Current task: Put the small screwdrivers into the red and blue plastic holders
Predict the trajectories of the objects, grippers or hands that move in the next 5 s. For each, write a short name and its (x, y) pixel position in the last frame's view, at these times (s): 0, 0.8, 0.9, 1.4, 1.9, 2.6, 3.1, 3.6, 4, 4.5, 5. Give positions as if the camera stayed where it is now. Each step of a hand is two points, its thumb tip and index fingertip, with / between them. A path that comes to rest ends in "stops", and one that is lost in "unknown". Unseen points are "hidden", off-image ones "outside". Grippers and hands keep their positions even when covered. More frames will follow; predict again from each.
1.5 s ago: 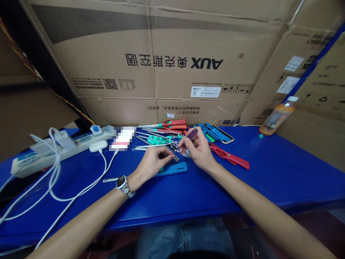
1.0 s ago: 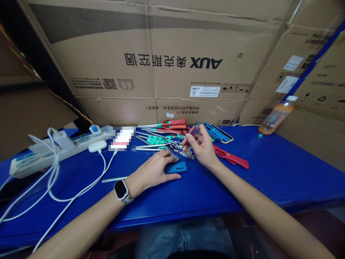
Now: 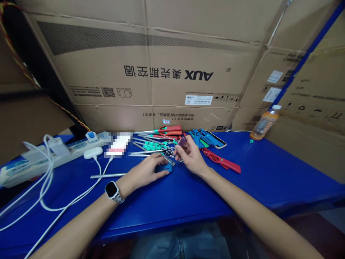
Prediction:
blue long-neck utility lighter: (161, 169) (153, 171) stops
purple-handled screwdriver: (179, 147) (171, 146) (170, 146) (170, 150) stops
left hand: (169, 172)/(170, 165) (170, 153)/(169, 149) (172, 145)/(170, 143) (175, 140)/(179, 139) (176, 141)/(177, 141) (174, 140)/(178, 141) (174, 141)/(177, 142) (176, 140)/(174, 143) (177, 141)/(175, 141) (172, 141)/(174, 139) (174, 141)/(171, 146)
right hand: (175, 147)/(179, 147) (166, 151)/(172, 151) (165, 151)/(170, 151) (170, 148)/(168, 152) (167, 150)/(168, 149) (169, 148)/(165, 150) (169, 149)/(166, 146) (167, 149)/(167, 145) (165, 150)/(175, 150) (170, 149)/(168, 147) (168, 149)/(165, 142)

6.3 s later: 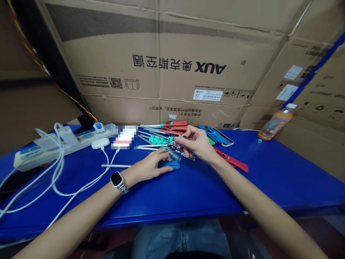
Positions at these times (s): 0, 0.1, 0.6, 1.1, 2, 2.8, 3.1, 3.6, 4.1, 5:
blue long-neck utility lighter: (164, 165) (164, 165) (165, 165) (165, 165) (161, 165) (171, 140) (177, 151) (188, 158) (188, 164) (188, 168)
purple-handled screwdriver: (181, 146) (182, 145) (181, 146) (177, 147) (188, 158) hidden hidden hidden hidden hidden
left hand: (174, 168)/(172, 165) (174, 168)/(172, 165) (174, 168)/(172, 165) (174, 168)/(173, 164) (161, 171)/(162, 163) (163, 129)/(159, 137) (175, 135)/(171, 144) (165, 143)/(162, 143) (163, 140)/(161, 141) (161, 130)/(161, 125)
right hand: (175, 139)/(187, 139) (175, 138)/(184, 138) (174, 140)/(185, 139) (175, 142)/(174, 141) (182, 162)/(183, 161) (174, 145)/(176, 152) (172, 141)/(170, 147) (178, 142)/(176, 146) (176, 147)/(174, 153) (174, 150)/(170, 157)

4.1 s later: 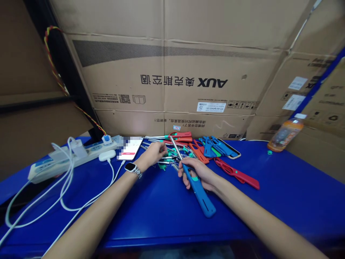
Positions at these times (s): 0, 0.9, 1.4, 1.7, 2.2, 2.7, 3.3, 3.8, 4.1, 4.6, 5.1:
blue long-neck utility lighter: (193, 180) (193, 185) (193, 190) (193, 189) (196, 187) (189, 180) (191, 178) (190, 176) (175, 158) (173, 153) (184, 135)
small green collar: hidden (166, 144) (164, 146) (166, 146) (164, 142) (178, 156) (184, 159) (183, 160) (167, 145) (167, 146) (175, 133)
left hand: (167, 152)/(166, 154) (166, 143)/(166, 138) (165, 142)/(165, 142) (167, 142)/(167, 143) (165, 136)/(168, 138) (181, 148)/(180, 154) (187, 158)/(188, 160) (190, 157)/(186, 164) (175, 144)/(172, 150) (172, 142)/(176, 147) (155, 135)/(155, 137)
right hand: (180, 161)/(179, 167) (178, 164)/(174, 171) (175, 166)/(173, 173) (175, 165)/(175, 172) (178, 164)/(176, 173) (174, 161)/(178, 161) (189, 146)/(182, 153) (186, 145)/(182, 151) (176, 157)/(177, 162) (176, 159)/(177, 165) (189, 142)/(188, 136)

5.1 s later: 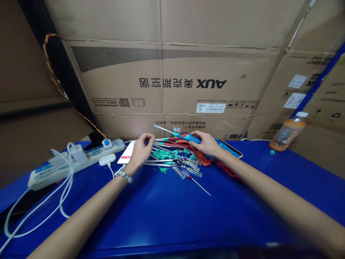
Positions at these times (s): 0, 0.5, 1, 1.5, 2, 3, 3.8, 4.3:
blue long-neck utility lighter: (185, 137) (174, 134) (173, 139) (174, 142) (177, 144) (183, 142) (179, 143) (179, 143)
small green collar: (176, 135) (165, 136) (166, 139) (166, 141) hidden hidden (167, 142) (167, 142)
orange-red plastic lighter shell: (202, 158) (202, 158) (202, 158) (202, 158) (202, 158) (202, 158) (202, 150) (204, 162)
left hand: (155, 137)/(155, 139) (163, 141)/(166, 138) (163, 142)/(166, 139) (163, 144)/(167, 145) (167, 146)/(170, 145) (175, 145)/(177, 146) (187, 154)/(186, 155) (189, 156)/(189, 156)
right hand: (189, 143)/(189, 137) (180, 136)/(178, 130) (183, 139)/(181, 135) (185, 141)/(184, 140) (186, 147)/(186, 145) (200, 147)/(199, 149) (199, 157)/(208, 157) (203, 162)/(209, 163)

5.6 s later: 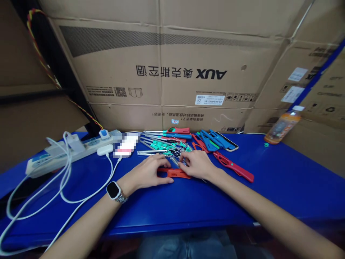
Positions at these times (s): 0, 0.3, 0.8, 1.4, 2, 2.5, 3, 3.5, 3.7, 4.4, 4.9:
left hand: (172, 177)/(170, 170) (159, 153)/(160, 154) (165, 148)/(165, 148) (165, 144)/(172, 138) (165, 148)/(173, 141) (164, 148)/(173, 139) (163, 148)/(173, 140) (163, 148)/(173, 140) (164, 149)/(173, 140) (165, 143)/(173, 135) (165, 142)/(170, 137)
right hand: (180, 163)/(181, 163) (176, 162)/(178, 160) (183, 151)/(185, 148) (184, 144)/(184, 144) (182, 154)/(185, 153) (181, 145)/(181, 147) (180, 151)/(183, 152) (178, 149)/(182, 151) (180, 149)/(181, 151) (184, 146)/(185, 139) (176, 155)/(178, 143)

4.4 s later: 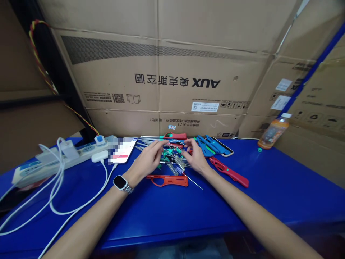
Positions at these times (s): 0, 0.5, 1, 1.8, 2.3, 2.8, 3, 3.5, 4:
left hand: (162, 149)/(170, 140) (162, 148)/(167, 142) (160, 151)/(164, 149) (164, 158)/(165, 157) (166, 160)/(170, 155) (161, 154)/(164, 153) (161, 156)/(165, 156) (161, 156)/(164, 154) (164, 163)/(159, 172)
right hand: (181, 151)/(182, 144) (173, 161)/(175, 148) (178, 157)/(177, 151) (177, 167)/(176, 163) (174, 164)/(175, 160) (178, 163)/(174, 156) (175, 171)/(175, 153) (175, 168)/(178, 157) (176, 166)/(178, 164)

